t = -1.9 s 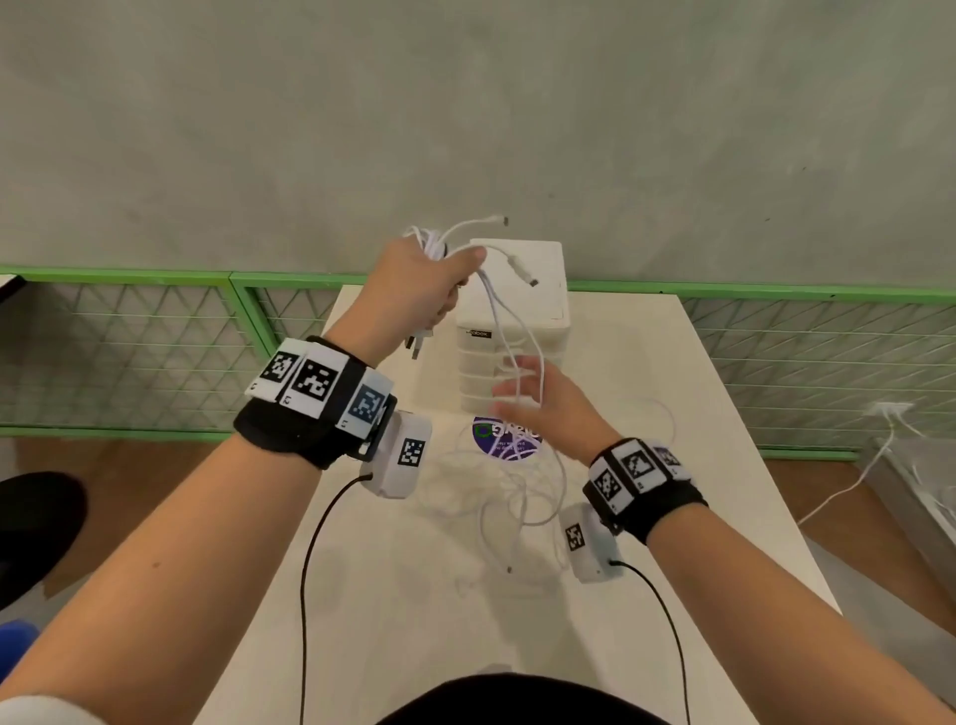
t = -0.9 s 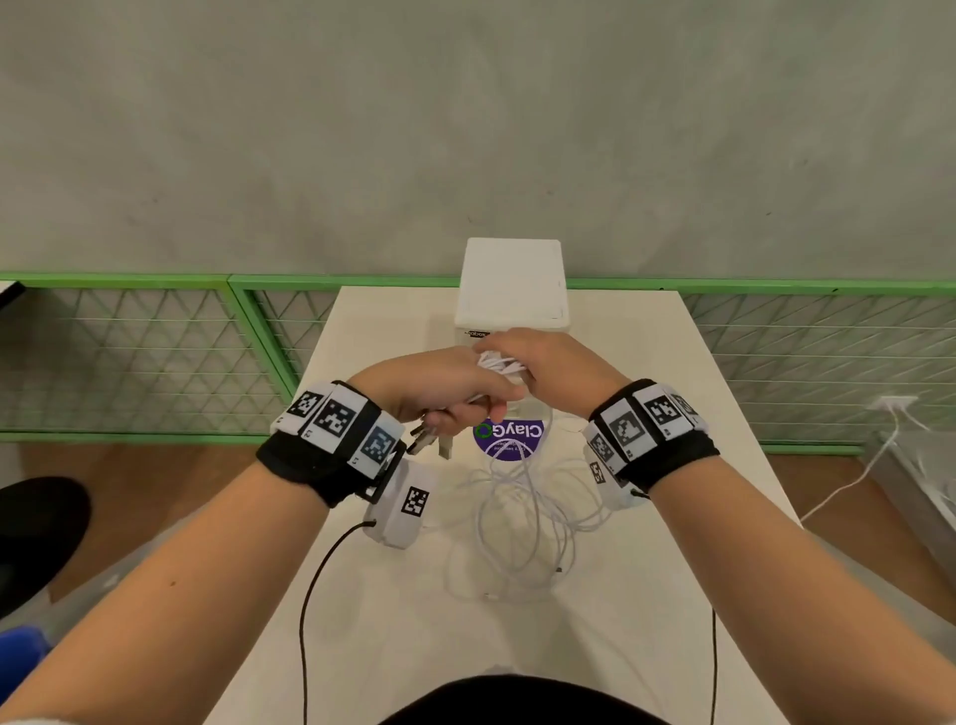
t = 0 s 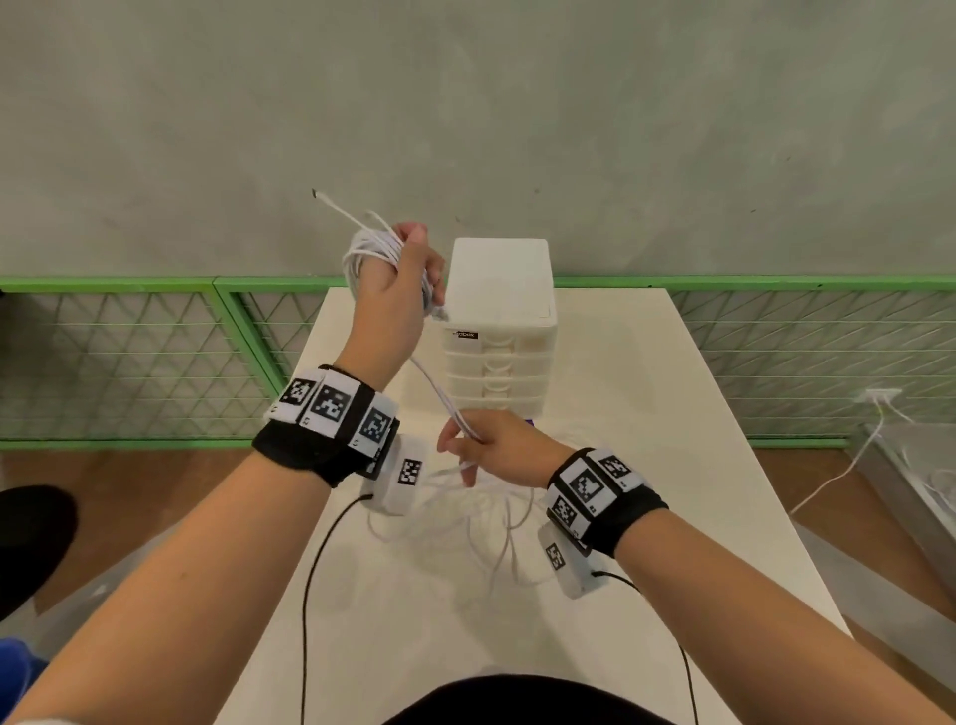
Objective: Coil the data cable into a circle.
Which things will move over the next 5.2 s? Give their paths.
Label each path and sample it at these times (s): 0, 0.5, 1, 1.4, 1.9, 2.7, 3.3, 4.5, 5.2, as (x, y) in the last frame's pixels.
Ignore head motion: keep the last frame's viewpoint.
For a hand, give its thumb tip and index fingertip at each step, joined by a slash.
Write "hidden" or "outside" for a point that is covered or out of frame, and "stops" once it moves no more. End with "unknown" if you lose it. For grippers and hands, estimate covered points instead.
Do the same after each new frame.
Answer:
white data cable bundle: (382, 257) (464, 356) (426, 318) (464, 326) (489, 362) (413, 339) (472, 316) (429, 318) (481, 317)
left hand: (415, 234)/(429, 244) (495, 380)/(446, 382) (454, 320)/(408, 345) (496, 328)/(460, 365) (521, 351)/(493, 388) (464, 337)/(425, 383) (507, 307)/(483, 344) (465, 328)/(433, 359) (479, 246)/(505, 328)
right hand: (447, 442)/(441, 451) (511, 369)/(493, 355) (562, 358)/(541, 348) (492, 356)/(484, 328) (497, 372)/(474, 366) (467, 385)/(455, 391) (499, 424)/(509, 444) (539, 295)/(525, 303) (508, 349)/(497, 363)

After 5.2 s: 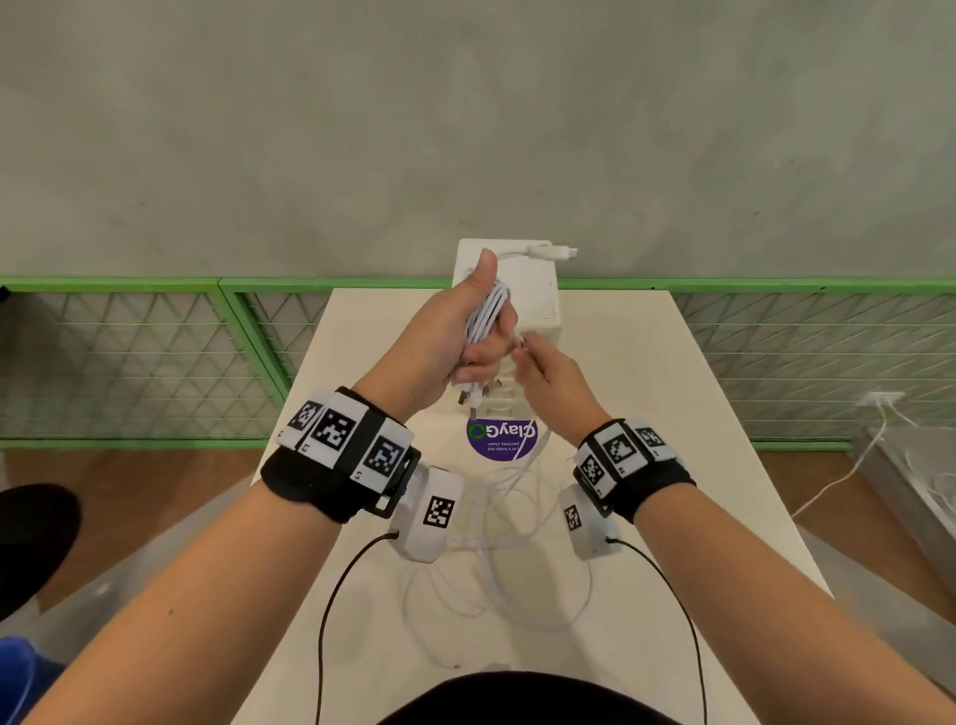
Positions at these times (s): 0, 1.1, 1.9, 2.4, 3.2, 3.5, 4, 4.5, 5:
white data cable bundle: (487, 317) (462, 313) (479, 393) (481, 377) (449, 328) (395, 317) (473, 402) (472, 317) (451, 355)
left hand: (487, 246)/(511, 328) (443, 219)/(472, 270) (524, 383)/(486, 431) (505, 401)/(475, 414) (452, 254)/(456, 296) (449, 307)/(437, 329) (509, 409)/(492, 444) (495, 285)/(493, 316) (495, 362)/(459, 408)
right hand: (513, 349)/(503, 363) (466, 422)/(452, 423) (506, 378)/(491, 336) (512, 364)/(490, 357) (466, 411)/(446, 416) (446, 469)/(443, 466) (504, 375)/(509, 366) (494, 402)/(492, 417) (479, 402)/(467, 410)

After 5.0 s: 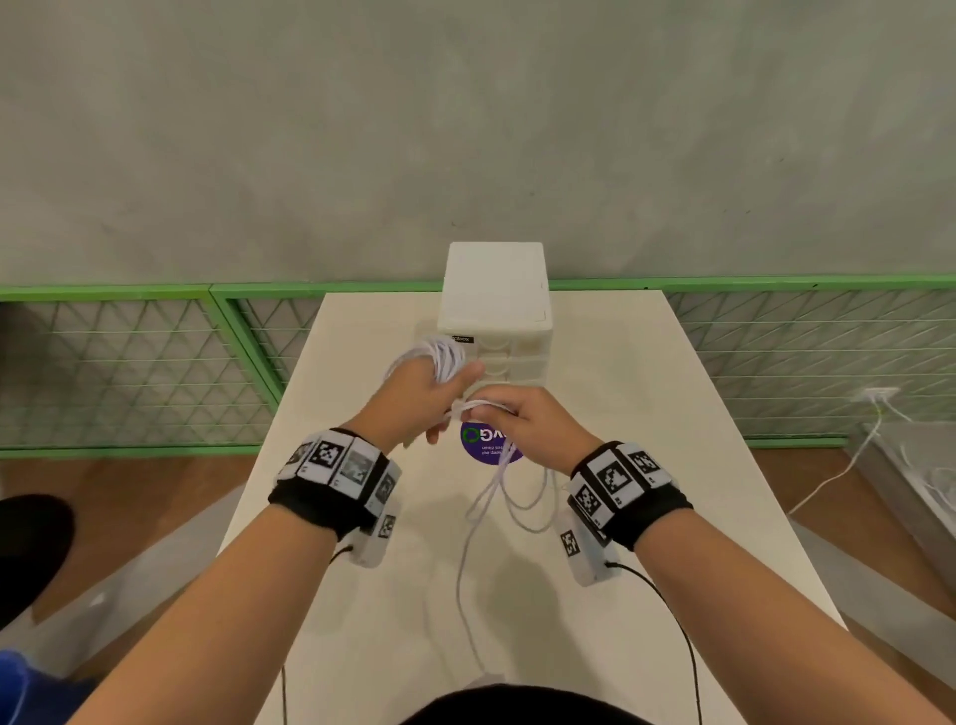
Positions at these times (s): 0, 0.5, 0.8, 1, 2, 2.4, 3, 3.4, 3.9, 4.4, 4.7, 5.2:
white data cable bundle: (441, 360) (376, 357) (428, 365) (468, 360) (422, 312) (441, 368) (439, 374) (445, 372) (439, 372) (426, 389) (417, 386) (391, 390)
left hand: (485, 367)/(449, 413) (412, 366)/(380, 385) (458, 381)/(434, 398) (498, 379)/(474, 396) (418, 248)/(429, 288) (492, 389)/(448, 426) (485, 415)/(449, 430) (470, 396)/(449, 418) (463, 389)/(449, 414) (455, 404)/(436, 426) (453, 397)/(431, 426) (422, 405)/(411, 422)
right hand: (469, 407)/(457, 416) (571, 413)/(572, 418) (542, 395)/(554, 355) (492, 398)/(485, 349) (494, 443)/(487, 448) (474, 419)/(462, 425) (531, 410)/(520, 405) (521, 404)/(509, 398) (508, 388)/(524, 391) (512, 423)/(509, 421) (506, 404)/(503, 404) (518, 420)/(532, 449)

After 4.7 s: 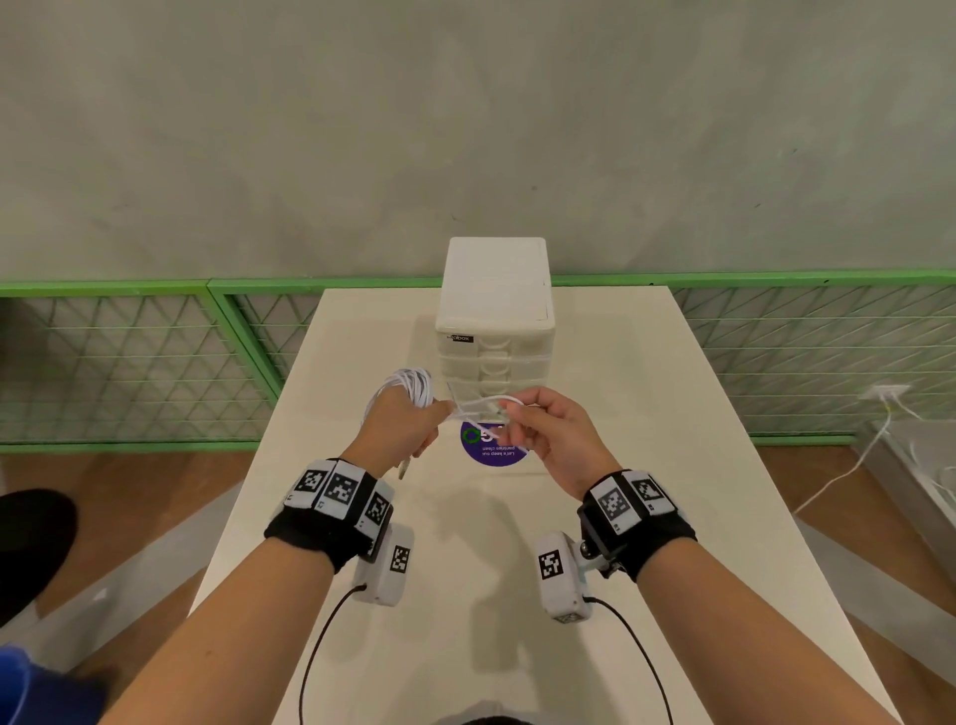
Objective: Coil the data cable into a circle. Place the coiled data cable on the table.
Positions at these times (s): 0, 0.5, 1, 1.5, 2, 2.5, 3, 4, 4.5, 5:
white data cable bundle: (414, 389) (387, 393) (421, 392) (460, 425) (441, 378) (364, 365) (435, 445) (481, 481) (548, 397) (578, 369)
left hand: (451, 400)/(428, 430) (419, 407)/(408, 426) (474, 409)/(437, 436) (491, 455)/(466, 460) (452, 328)/(445, 373) (435, 356)/(405, 408) (491, 440)/(463, 458) (495, 448)/(490, 461) (490, 381)/(501, 410) (497, 413)/(507, 409)
right hand: (506, 409)/(503, 408) (518, 425)/(532, 455) (480, 424)/(453, 413) (490, 398)/(469, 391) (484, 440)/(483, 462) (454, 464)/(437, 463) (461, 410)/(445, 392) (484, 424)/(483, 429) (552, 329)/(547, 342) (552, 319)/(546, 313)

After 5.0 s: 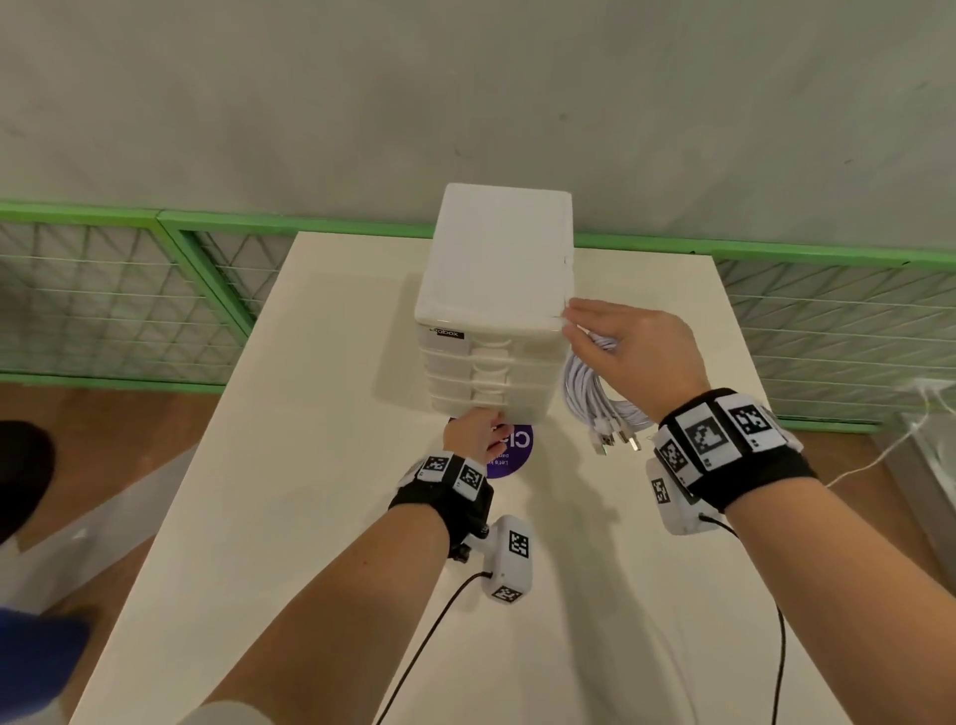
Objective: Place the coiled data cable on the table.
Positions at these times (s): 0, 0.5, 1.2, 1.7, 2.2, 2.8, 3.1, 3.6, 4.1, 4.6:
white data cable bundle: (600, 392) (585, 392) (571, 395) (562, 404) (480, 450) (490, 440) (495, 442) (487, 450) (483, 445) (483, 422)
translucent white plastic drawer: (487, 408) (485, 410) (481, 457) (477, 469) (480, 472) (480, 472) (480, 472) (480, 472) (480, 466) (479, 438)
left hand: (491, 416)/(504, 410) (496, 414)/(492, 417) (493, 502)/(488, 503) (490, 514)/(485, 524) (476, 451)/(456, 417) (506, 477)/(476, 423) (515, 482)/(484, 424) (474, 428)/(471, 414) (456, 300)/(433, 280) (454, 301)/(444, 274)
right hand: (572, 320)/(565, 310) (557, 330)/(562, 314) (549, 323)/(568, 326) (560, 337)/(569, 332) (513, 401)/(495, 420) (517, 437)/(515, 428) (526, 479)/(520, 429) (491, 501)/(507, 449) (502, 528)/(492, 481) (506, 451)/(524, 444)

